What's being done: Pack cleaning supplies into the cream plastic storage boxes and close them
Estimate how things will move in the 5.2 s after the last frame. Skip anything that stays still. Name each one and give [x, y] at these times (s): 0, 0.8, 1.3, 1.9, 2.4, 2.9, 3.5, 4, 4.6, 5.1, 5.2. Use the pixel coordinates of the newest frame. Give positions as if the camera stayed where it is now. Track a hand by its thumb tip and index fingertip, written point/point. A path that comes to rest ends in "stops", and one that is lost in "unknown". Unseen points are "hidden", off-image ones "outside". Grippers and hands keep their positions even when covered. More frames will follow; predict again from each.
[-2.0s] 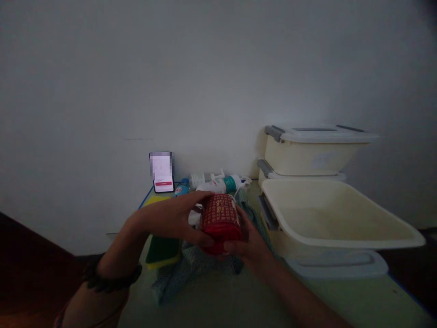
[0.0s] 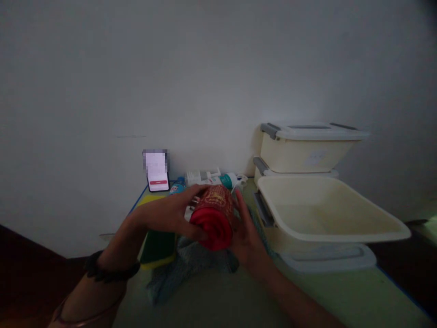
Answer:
red roll of trash bags with gold-printed wrapper: [214, 216] [218, 217] [213, 210] [317, 156] [338, 178] [320, 209] [275, 217] [270, 221] [302, 215] [319, 218] [319, 218]
cream plastic storage box with grey latches: [327, 217] [327, 217] [327, 217] [327, 217] [324, 217] [306, 226] [313, 221] [302, 220] [330, 212] [334, 216] [334, 216]
left hand: [206, 239]/[215, 189] [218, 247]/[225, 196] [211, 248]/[221, 178] [237, 209]/[233, 172] [271, 192]/[261, 189] [248, 197]/[247, 192] [248, 198]/[246, 191] [244, 197]/[242, 192] [278, 190]/[271, 188] [256, 197]/[252, 196] [244, 204]/[241, 203]
right hand: [219, 239]/[233, 192] [228, 219]/[214, 212] [224, 209]/[215, 192] [299, 163]/[276, 165] [319, 181]/[293, 177] [307, 213]/[287, 202] [261, 217]/[256, 218] [262, 209]/[265, 222] [288, 210]/[292, 219] [293, 197]/[299, 206] [292, 193]/[297, 203]

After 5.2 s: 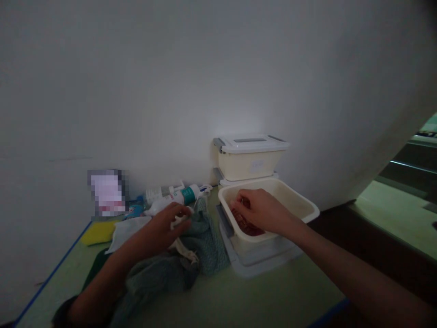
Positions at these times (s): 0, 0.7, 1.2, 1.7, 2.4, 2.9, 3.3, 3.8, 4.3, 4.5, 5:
white rubber glove: [184, 250] [172, 245] [175, 231] [167, 240] [174, 236] [166, 279] [170, 277] [168, 278] [169, 268] [166, 268] [163, 281]
left hand: [192, 220]/[193, 218] [144, 249]/[153, 237] [157, 251]/[163, 237] [147, 230]/[145, 243] [153, 242]/[160, 243] [159, 250]/[158, 249] [158, 257]/[160, 247] [153, 247]/[161, 251] [136, 240]/[143, 249] [134, 236]/[137, 244] [132, 228]/[149, 223]
right hand: [234, 203]/[241, 211] [181, 227]/[185, 226] [180, 231]/[177, 234] [182, 227]/[182, 225] [180, 233]/[178, 239] [168, 241]/[171, 246] [169, 244]/[166, 248] [166, 250]/[163, 256] [183, 228]/[183, 235] [182, 231]/[183, 235] [168, 249]/[166, 242]

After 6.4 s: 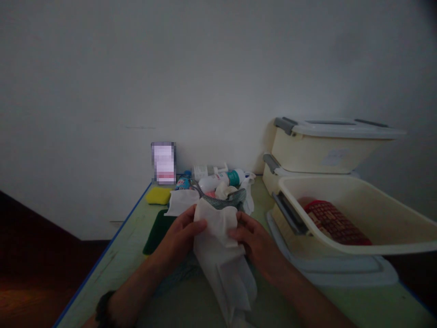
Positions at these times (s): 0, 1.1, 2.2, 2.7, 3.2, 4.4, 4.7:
white rubber glove: [225, 258] [225, 264] [227, 264] [207, 196] [208, 187] [215, 209] [215, 209]
left hand: [208, 222]/[213, 209] [212, 225]/[212, 215] [210, 220]/[214, 221] [201, 150]/[201, 145] [203, 152]/[200, 155] [213, 162]/[208, 154] [212, 160]/[208, 163]
right hand: [227, 231]/[228, 226] [226, 226]/[225, 223] [230, 218]/[227, 218] [221, 146]/[223, 150] [213, 149]/[216, 151] [226, 162]/[225, 163] [228, 155]/[223, 162]

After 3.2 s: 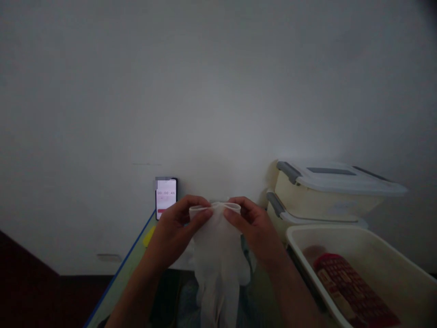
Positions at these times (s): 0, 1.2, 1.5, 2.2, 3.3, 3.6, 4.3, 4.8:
white rubber glove: [218, 258] [226, 289] [226, 287] [227, 281] [227, 293] [225, 288] [218, 286] [222, 293]
left hand: [213, 213]/[209, 212] [224, 229]/[218, 215] [223, 224]/[217, 221] [226, 222]/[221, 222] [227, 231]/[221, 225] [220, 225]/[217, 220] [215, 222]/[211, 214] [213, 223]/[205, 222]
right hand: [224, 212]/[225, 209] [237, 228]/[236, 227] [240, 222]/[234, 224] [229, 225]/[227, 228] [233, 228]/[227, 228] [239, 221]/[240, 219] [233, 221]/[232, 215] [238, 222]/[242, 220]

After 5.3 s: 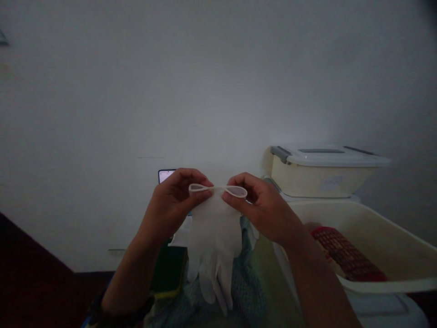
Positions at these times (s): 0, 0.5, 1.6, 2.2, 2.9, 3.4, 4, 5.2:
white rubber glove: [214, 241] [217, 238] [225, 236] [223, 229] [216, 238] [220, 235] [219, 235] [229, 229]
left hand: [213, 194]/[204, 184] [213, 189]/[210, 192] [221, 199]/[210, 196] [224, 218]/[227, 215] [214, 196]/[224, 206] [216, 191]/[213, 189] [215, 188]/[202, 188] [230, 223]/[228, 215]
right hand: [223, 195]/[227, 195] [221, 192]/[219, 193] [224, 182]/[225, 188] [241, 169]/[234, 178] [228, 178]/[229, 179] [226, 182]/[231, 186] [224, 184]/[238, 186] [237, 171]/[238, 172]

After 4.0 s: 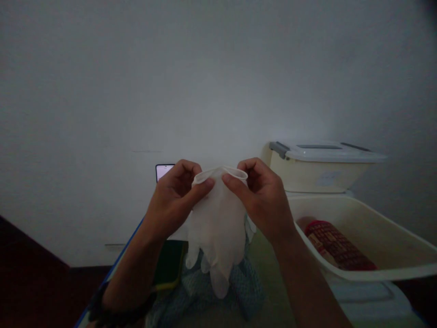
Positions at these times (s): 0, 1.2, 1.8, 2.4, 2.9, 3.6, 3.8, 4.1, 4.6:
white rubber glove: [218, 228] [228, 221] [228, 222] [224, 224] [223, 225] [211, 223] [217, 238] [231, 214] [231, 225]
left hand: [214, 180]/[201, 181] [229, 216]/[226, 209] [226, 223]/[230, 206] [210, 176]/[209, 181] [208, 176]/[206, 178] [224, 199]/[221, 195] [219, 240]/[226, 212] [208, 249]/[205, 245] [214, 197]/[214, 196]
right hand: [224, 177]/[237, 180] [236, 164]/[237, 166] [251, 162]/[252, 162] [228, 175]/[232, 179] [226, 179]/[231, 180] [226, 181]/[230, 181] [240, 164]/[243, 168] [267, 152]/[265, 156] [217, 193]/[220, 194]

